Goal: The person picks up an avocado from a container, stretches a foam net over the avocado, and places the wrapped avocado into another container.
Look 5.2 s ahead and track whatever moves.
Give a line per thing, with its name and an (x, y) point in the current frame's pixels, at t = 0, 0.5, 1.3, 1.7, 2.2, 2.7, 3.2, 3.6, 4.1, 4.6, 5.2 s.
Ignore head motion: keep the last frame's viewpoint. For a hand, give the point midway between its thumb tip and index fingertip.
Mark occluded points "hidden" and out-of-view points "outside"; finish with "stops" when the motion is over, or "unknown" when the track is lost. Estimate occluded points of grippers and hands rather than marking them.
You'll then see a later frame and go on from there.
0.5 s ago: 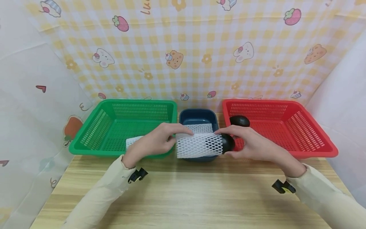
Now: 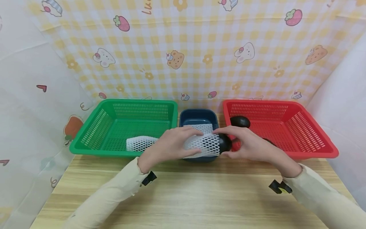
dark avocado: (218, 143) (215, 142) (209, 141) (205, 141) (203, 142) (201, 141) (202, 141) (203, 141) (202, 137) (208, 135) (209, 135)
white foam net sleeve: (200, 145) (202, 144) (202, 141) (201, 143) (202, 143) (200, 141) (201, 142) (201, 142) (200, 137) (205, 135) (206, 135)
left hand: (201, 144) (202, 142) (203, 142) (204, 144) (205, 145) (202, 143) (203, 144) (205, 143) (189, 139) (180, 140) (179, 140)
right hand: (217, 146) (218, 143) (216, 141) (214, 142) (212, 143) (216, 139) (206, 139) (200, 143) (204, 139) (209, 137) (210, 136)

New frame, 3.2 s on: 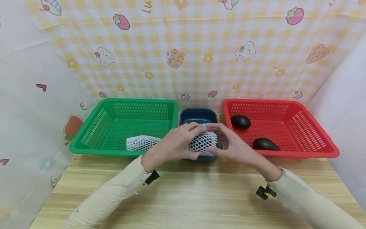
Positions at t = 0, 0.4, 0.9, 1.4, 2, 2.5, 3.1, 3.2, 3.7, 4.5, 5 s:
dark avocado: (202, 141) (203, 141) (202, 137) (208, 135) (209, 135) (205, 135) (201, 139) (199, 139) (180, 133) (139, 122) (125, 124)
white foam net sleeve: (201, 141) (201, 142) (200, 137) (205, 135) (206, 135) (202, 136) (201, 139) (200, 139) (182, 133) (141, 122) (127, 124)
left hand: (203, 143) (205, 143) (190, 139) (180, 140) (180, 140) (194, 139) (202, 140) (200, 140) (181, 132) (139, 123) (126, 125)
right hand: (206, 139) (200, 142) (204, 138) (209, 136) (210, 136) (206, 137) (200, 139) (200, 140) (208, 155) (219, 176) (232, 153)

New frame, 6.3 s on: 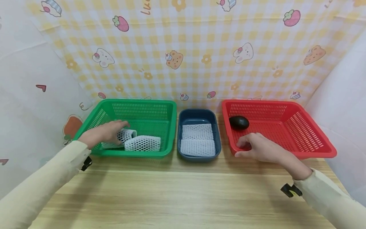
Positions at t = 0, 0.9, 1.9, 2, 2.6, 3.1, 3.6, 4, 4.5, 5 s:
dark avocado: (262, 145) (262, 145) (262, 145) (262, 145) (262, 145) (262, 145) (262, 145) (263, 145) (264, 142) (264, 137)
left hand: (123, 136) (181, 144) (189, 161) stops
right hand: (234, 155) (234, 156) (234, 155) (235, 155) (253, 136) (263, 136) (260, 141) (258, 145) (259, 142) (260, 137)

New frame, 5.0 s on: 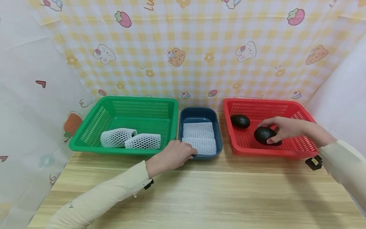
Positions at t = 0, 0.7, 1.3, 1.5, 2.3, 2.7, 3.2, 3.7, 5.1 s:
dark avocado: (267, 136) (259, 132) (238, 138) (230, 142) (215, 176) (212, 180) stops
white foam net sleeve: (199, 146) (199, 146) (199, 146) (199, 146) (199, 146) (199, 146) (199, 146) (199, 146) (203, 139)
left hand: (192, 158) (191, 158) (191, 158) (191, 158) (191, 158) (191, 158) (194, 157) (200, 147) (200, 138)
right hand: (262, 137) (255, 134) (234, 140) (226, 144) (209, 177) (207, 181) stops

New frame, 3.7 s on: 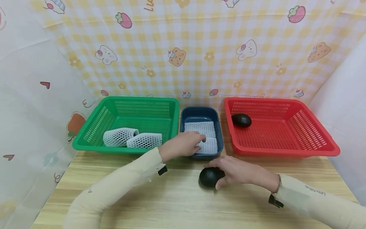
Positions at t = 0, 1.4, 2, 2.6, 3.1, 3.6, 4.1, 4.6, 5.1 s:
dark avocado: (212, 177) (213, 177) (212, 177) (209, 177) (207, 171) stops
white foam net sleeve: (203, 146) (204, 138) (204, 143) (202, 145) (202, 143) (204, 141) (205, 133) (206, 129) (200, 130)
left hand: (201, 146) (201, 137) (198, 143) (196, 145) (196, 144) (200, 142) (187, 126) (184, 124) (182, 121)
right hand: (208, 178) (208, 178) (208, 179) (208, 177) (217, 160) (214, 147) (219, 138) (222, 135) (213, 138)

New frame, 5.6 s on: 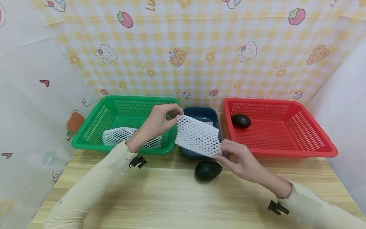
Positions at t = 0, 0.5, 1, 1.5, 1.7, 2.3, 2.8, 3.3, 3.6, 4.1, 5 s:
dark avocado: (208, 170) (208, 170) (208, 170) (208, 170) (208, 170) (207, 170) (206, 173) (211, 170) (218, 163) (230, 146) (230, 136)
left hand: (179, 117) (181, 121) (178, 126) (177, 127) (176, 128) (176, 130) (176, 130) (176, 130) stops
right hand: (213, 159) (213, 160) (219, 147) (213, 165) (212, 169) (206, 174) (204, 175) (209, 172) (217, 165) (228, 150) (227, 140)

